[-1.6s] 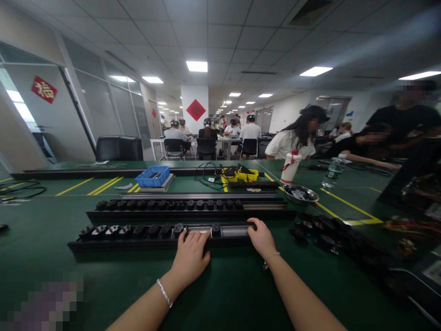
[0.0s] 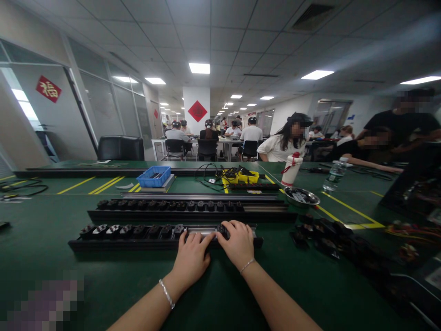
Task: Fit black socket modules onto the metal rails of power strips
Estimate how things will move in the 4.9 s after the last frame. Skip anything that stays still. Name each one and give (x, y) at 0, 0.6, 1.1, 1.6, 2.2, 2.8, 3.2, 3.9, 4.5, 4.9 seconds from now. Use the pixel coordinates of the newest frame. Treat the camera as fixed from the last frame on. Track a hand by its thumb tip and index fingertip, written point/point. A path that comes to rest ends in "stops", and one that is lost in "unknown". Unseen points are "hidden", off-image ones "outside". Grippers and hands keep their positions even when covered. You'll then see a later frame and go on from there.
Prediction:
black socket module: (223, 230) (223, 230) (227, 230) (227, 230) (231, 229) (236, 227) (237, 228) (242, 227) (246, 227) (248, 226)
right hand: (220, 233)/(222, 224) (220, 232)/(222, 225) (224, 231)/(226, 226) (225, 231)/(227, 227) (230, 230)/(231, 230) (234, 231)/(236, 225) (234, 231)/(240, 222) (239, 230)/(245, 223) (245, 230)/(247, 221) (248, 230)/(248, 219)

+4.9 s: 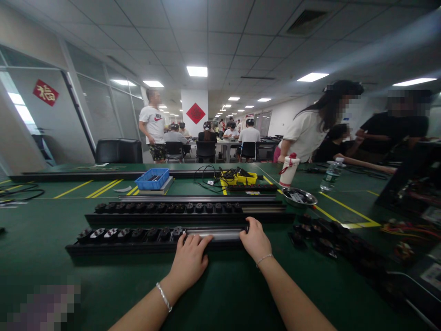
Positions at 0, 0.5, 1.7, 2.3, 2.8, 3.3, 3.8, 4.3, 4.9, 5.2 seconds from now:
black socket module: (247, 227) (251, 227) (257, 226) (258, 226) (266, 226) (278, 227) (281, 230) (285, 235) stops
left hand: (204, 254)/(213, 237) (204, 254)/(213, 237) (204, 254)/(213, 237) (204, 254)/(213, 237) (204, 254)/(213, 237) (203, 254)/(212, 237) (195, 237)/(196, 224) (194, 236)/(192, 228) (196, 237)/(197, 232) (195, 236)/(195, 231)
right hand: (246, 231)/(246, 220) (247, 231)/(251, 222) (253, 230)/(255, 221) (254, 230)/(255, 223) (263, 230)/(264, 223) (278, 230)/(279, 218) (270, 225)/(265, 219) (248, 230)/(242, 225) stops

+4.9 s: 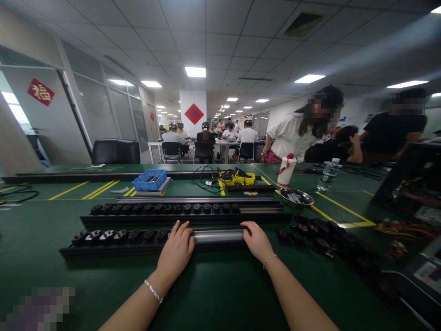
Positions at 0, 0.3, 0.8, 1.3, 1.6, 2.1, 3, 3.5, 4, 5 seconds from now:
left hand: (193, 238)/(194, 233) (192, 238)/(192, 233) (191, 238)/(191, 230) (191, 239)/(191, 231) (192, 238)/(193, 229) (191, 237)/(183, 224) (194, 239)/(183, 224) (193, 238)/(183, 227) (192, 236)/(186, 227) (197, 241)/(189, 228)

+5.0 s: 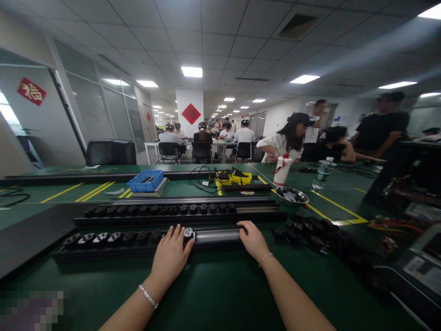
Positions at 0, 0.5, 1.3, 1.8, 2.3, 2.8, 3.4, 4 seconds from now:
black socket module: (189, 234) (191, 234) (193, 234) (197, 234) (200, 233) (202, 233) (204, 232) (206, 233)
left hand: (193, 242)/(186, 229) (195, 243)/(188, 228) (196, 245)/(189, 238) (196, 246)/(191, 234) (196, 248)/(194, 235) (197, 249)/(197, 234) (197, 250)/(199, 234) (198, 253)/(203, 236)

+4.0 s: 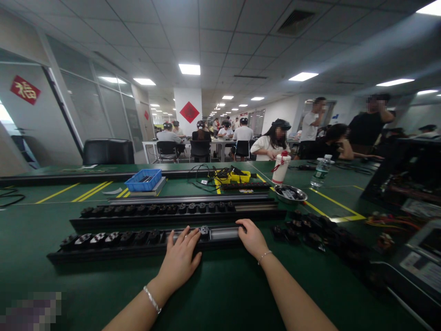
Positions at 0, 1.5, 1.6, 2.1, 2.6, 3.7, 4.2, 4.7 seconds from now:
black socket module: (205, 232) (209, 231) (210, 231) (212, 231) (214, 231) (220, 232) stops
right hand: (242, 228)/(235, 223) (241, 229)/(235, 223) (241, 229)/(235, 223) (238, 227)/(233, 224) (236, 227)/(231, 223) (218, 234)/(213, 232) (222, 233)/(216, 227) (222, 231)/(217, 228)

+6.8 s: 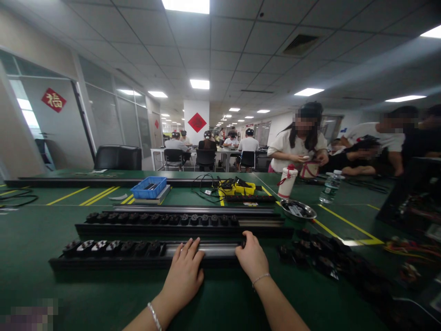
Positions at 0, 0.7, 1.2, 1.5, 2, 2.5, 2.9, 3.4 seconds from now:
black socket module: (244, 242) (247, 240) (249, 242) (249, 241) (249, 242) (251, 241) (266, 240) hidden
right hand: (243, 248)/(243, 234) (246, 246)/(245, 235) (249, 246)/(248, 234) (248, 247)/(250, 223) (249, 247)/(251, 218) (249, 247)/(251, 220) (267, 248)/(265, 230) (272, 240)/(267, 230)

